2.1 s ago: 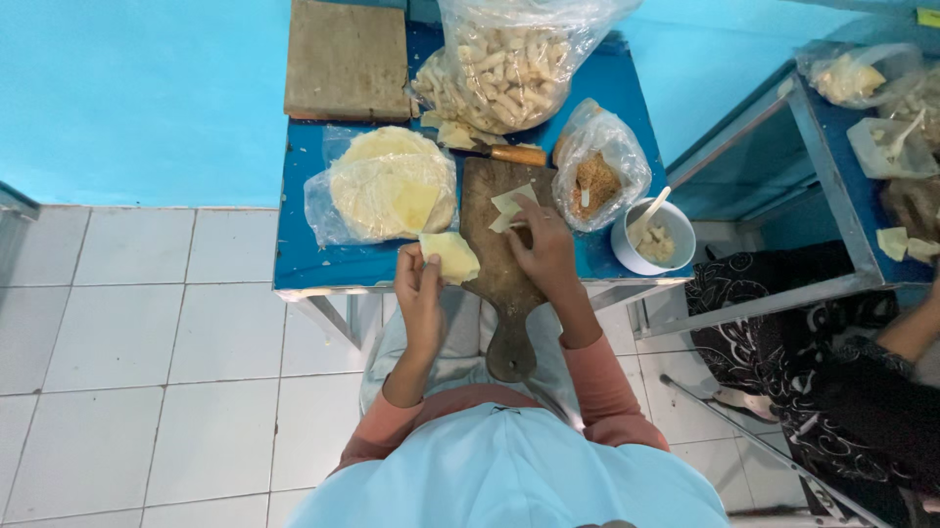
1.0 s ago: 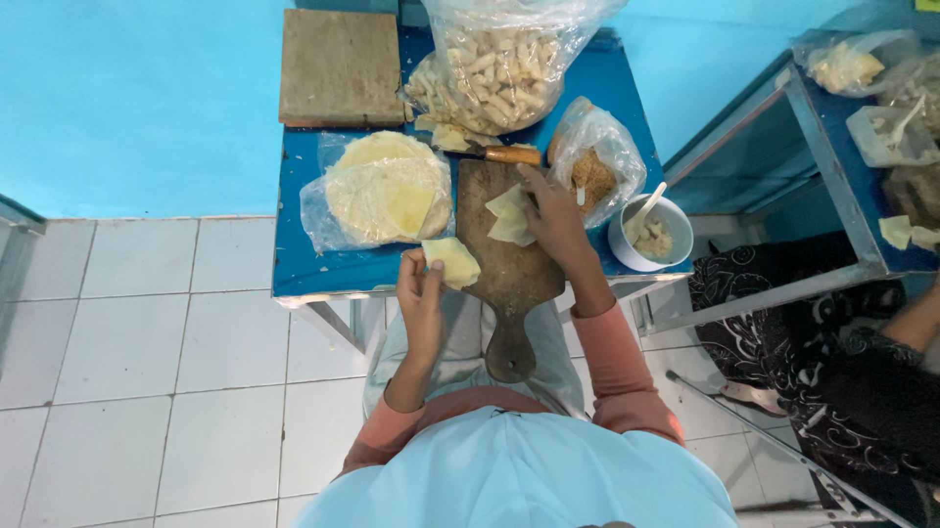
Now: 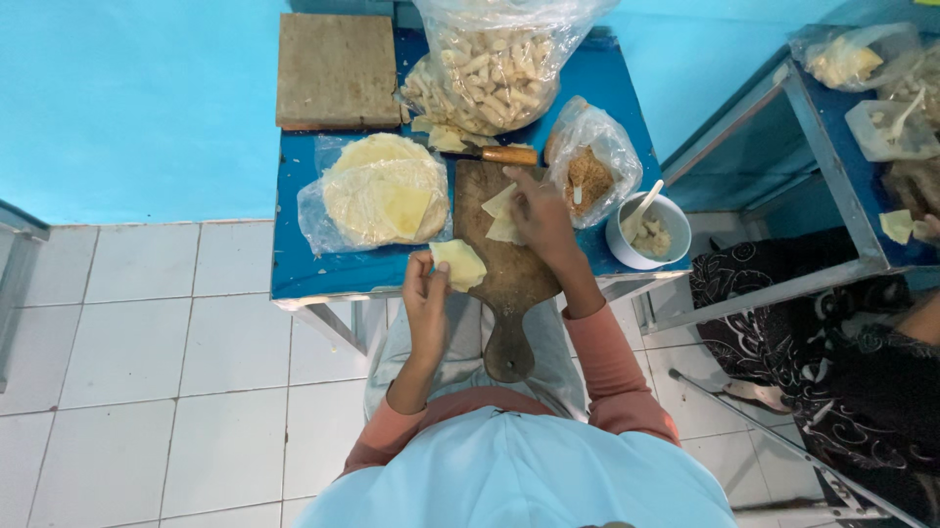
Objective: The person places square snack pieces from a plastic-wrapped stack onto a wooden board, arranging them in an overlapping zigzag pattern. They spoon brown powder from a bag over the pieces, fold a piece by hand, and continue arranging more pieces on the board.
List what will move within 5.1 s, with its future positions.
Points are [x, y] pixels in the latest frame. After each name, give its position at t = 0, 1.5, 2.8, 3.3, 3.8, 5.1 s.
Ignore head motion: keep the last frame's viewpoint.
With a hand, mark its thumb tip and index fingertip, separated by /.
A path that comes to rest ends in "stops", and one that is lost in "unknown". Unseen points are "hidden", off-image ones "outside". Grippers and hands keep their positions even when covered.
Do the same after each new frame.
small stack of pale yellow wrapper pieces: [458, 264] [473, 266] [488, 271] stops
thin pale wrapper piece: [502, 229] [522, 221] [517, 217] [520, 221] [517, 222] [514, 202]
thin ragged wrapper piece: [499, 202] [508, 204] [512, 198] [514, 201] [513, 199] [557, 265]
left hand: [444, 264]/[445, 263] [460, 265]/[457, 259] [515, 210]/[520, 180] [521, 218]/[521, 184] stops
right hand: [514, 205]/[509, 172] [527, 243]/[530, 201] [531, 227]/[533, 193] [535, 228]/[531, 195] [535, 224]/[523, 193] [572, 268]/[572, 237]

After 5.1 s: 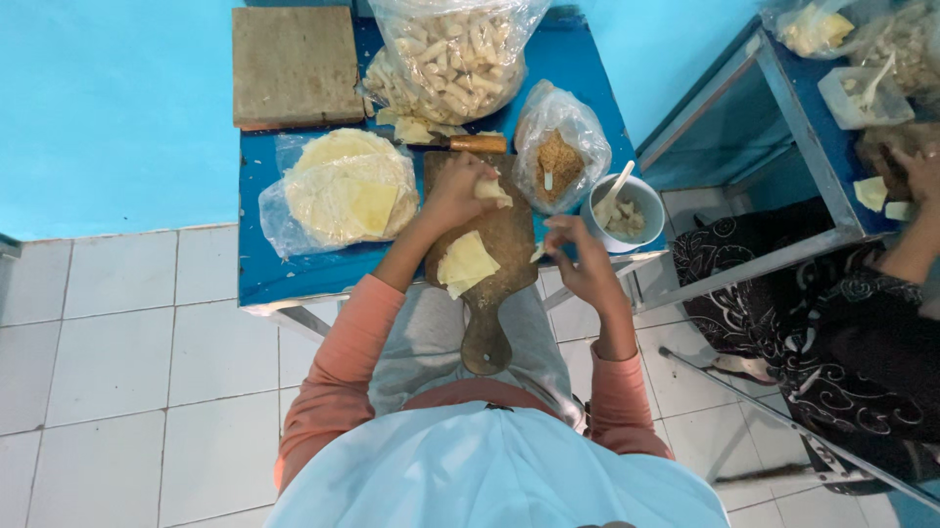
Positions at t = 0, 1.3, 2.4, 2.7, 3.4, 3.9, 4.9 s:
thin pale wrapper piece: [491, 191] [467, 222] [468, 213] [480, 180] stops
thin ragged wrapper piece: [538, 252] [432, 149] [455, 145] stops
left hand: [506, 204]/[499, 174] [412, 178]/[415, 165] [460, 212]/[452, 205] [480, 177]/[473, 168] [457, 192]/[463, 185] [422, 183]/[432, 165] [473, 196]/[485, 201]
right hand: [554, 254]/[551, 223] [472, 164]/[449, 119] [493, 210]/[472, 168] [488, 193]/[487, 132] [501, 198]/[490, 169] [505, 204]/[491, 173] [491, 222]/[505, 178]

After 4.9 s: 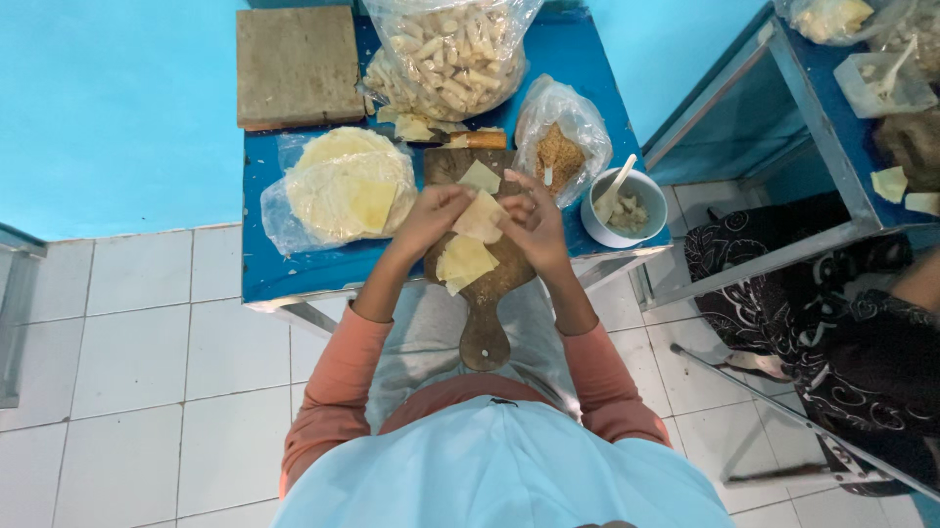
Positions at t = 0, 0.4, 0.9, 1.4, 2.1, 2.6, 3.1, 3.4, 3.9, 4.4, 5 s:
small stack of pale yellow wrapper pieces: [464, 263] [464, 263] [455, 261] [480, 265] [480, 265] [480, 265] [475, 258] [482, 272] [496, 261] [480, 258] [451, 251]
pale yellow wrapper wedge: [480, 217] [481, 196] stops
pale yellow wrapper wedge: hidden hidden hidden [489, 237] [488, 225] [489, 213] stops
pale yellow wrapper wedge: hidden hidden hidden hidden hidden hidden hidden hidden hidden [505, 259] [473, 265]
left hand: [476, 192]/[488, 197] [466, 189]/[466, 176] [424, 199]/[422, 192] [473, 257]/[470, 254] [495, 223]/[495, 218] [475, 205]/[466, 189] [465, 244]/[457, 238] [480, 248]/[477, 245] [492, 272]/[488, 246] [471, 255]/[467, 238] [453, 240]/[485, 242]
right hand: [495, 218]/[508, 174] [491, 190]/[501, 150] [449, 290]/[443, 238] [507, 232]/[516, 200] [502, 235]/[524, 192] [502, 209]/[520, 167] [499, 246]/[514, 214] [474, 290]/[500, 241] [500, 272]/[524, 229] [525, 256]/[541, 226] [507, 265]/[497, 252]

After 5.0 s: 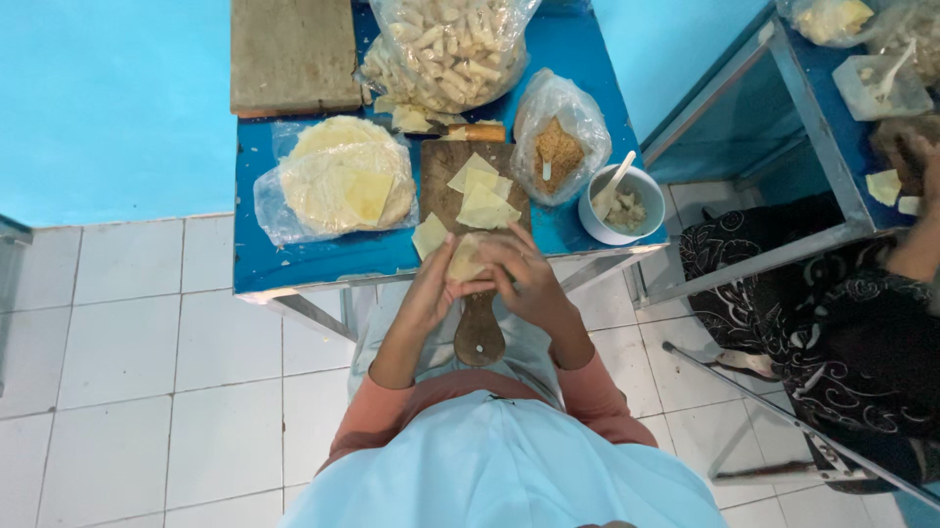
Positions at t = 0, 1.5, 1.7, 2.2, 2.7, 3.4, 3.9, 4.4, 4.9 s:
small stack of pale yellow wrapper pieces: [429, 235] [429, 235] [429, 235] [429, 235] [429, 235] [434, 237] [437, 239] [460, 257] [498, 259]
pale yellow wrapper wedge: [486, 208] [534, 244] [527, 239] [481, 204] [481, 205] [485, 197] stops
pale yellow wrapper wedge: [468, 260] hidden hidden hidden [440, 200] [488, 223] stops
left hand: [449, 234]/[481, 237] [439, 202]/[441, 189] [458, 193]/[449, 186] [468, 203]/[454, 201] [451, 211]/[444, 176] [469, 220]/[461, 179] [445, 258]/[430, 226] [448, 253]/[447, 245] [490, 269]/[489, 260]
right hand: [503, 260]/[493, 248] [547, 243]/[555, 214] [537, 247]/[537, 215] [501, 205]/[501, 171] [493, 217]/[503, 183] [514, 220]/[526, 187] [512, 233]/[528, 205] [469, 271]/[484, 223] [511, 254]/[532, 220]

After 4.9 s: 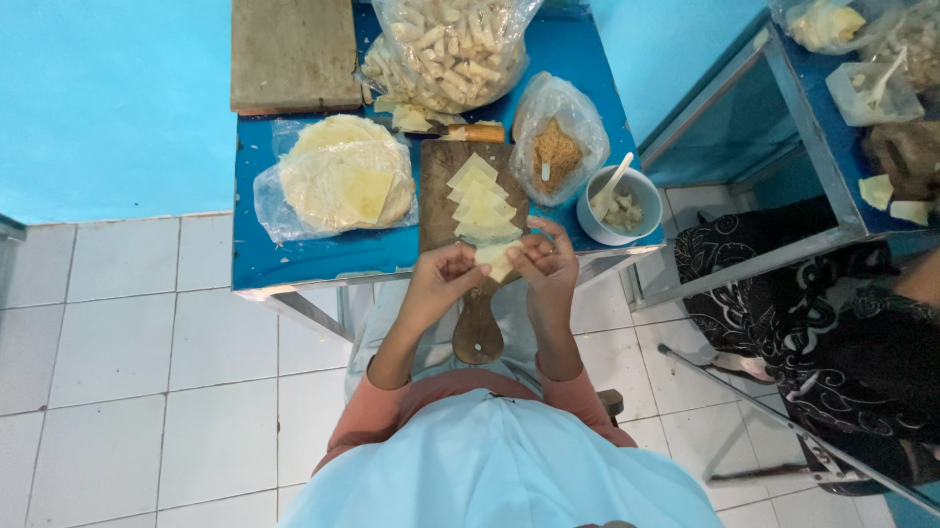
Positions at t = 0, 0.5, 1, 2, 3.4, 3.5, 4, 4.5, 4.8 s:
small stack of pale yellow wrapper pieces: [496, 258] [488, 263] [478, 268] [470, 271] [494, 267] [499, 240] [488, 245] stops
small stack of yellow wrapper wedges: [367, 192] [367, 192] [367, 192] [367, 192] [367, 192] [367, 192] [367, 192] [372, 194] [464, 257]
left hand: [488, 270]/[487, 261] [481, 264]/[475, 252] [482, 268]/[486, 259] [485, 278]/[480, 263] [485, 270]/[482, 260] [477, 245]/[477, 235] [454, 253]/[468, 237] [376, 197]/[373, 194] [468, 252]/[458, 243]
right hand: [508, 255]/[530, 221] [513, 254]/[536, 227] [502, 281]/[532, 240] [495, 282]/[528, 249] [510, 268]/[532, 223] [517, 240]/[539, 203] [536, 251]/[520, 230] [528, 255]/[530, 231] [469, 276]/[493, 239]

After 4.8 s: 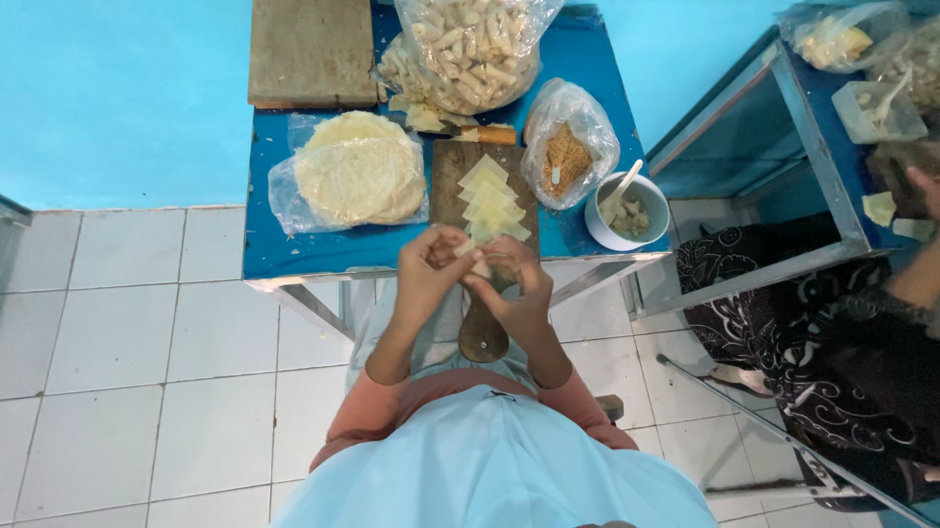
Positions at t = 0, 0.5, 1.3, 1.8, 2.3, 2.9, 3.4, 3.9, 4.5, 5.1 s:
small stack of yellow wrapper wedges: [472, 257] [477, 254] [482, 257] [438, 261] [468, 259] [466, 261] [464, 262] [500, 270] [491, 284] [497, 270]
pale yellow wrapper wedge: hidden hidden hidden [531, 261] [502, 253] [500, 257] [498, 249] stops
left hand: [474, 253]/[464, 244] [483, 260]/[482, 257] [495, 274]/[489, 268] [419, 240]/[417, 235] [486, 252]/[476, 254] [476, 261]/[472, 255] [478, 270]/[468, 222] [486, 277]/[485, 228] [500, 288]/[503, 237] [471, 283]/[493, 252]
right hand: [474, 277]/[500, 240] [489, 276]/[520, 234] [496, 274]/[522, 230] [549, 252]/[577, 219] [527, 247]/[548, 215] [525, 257]/[535, 218] [508, 270]/[534, 221] [515, 272]/[534, 228] [508, 283]/[518, 230] [515, 291]/[507, 252]

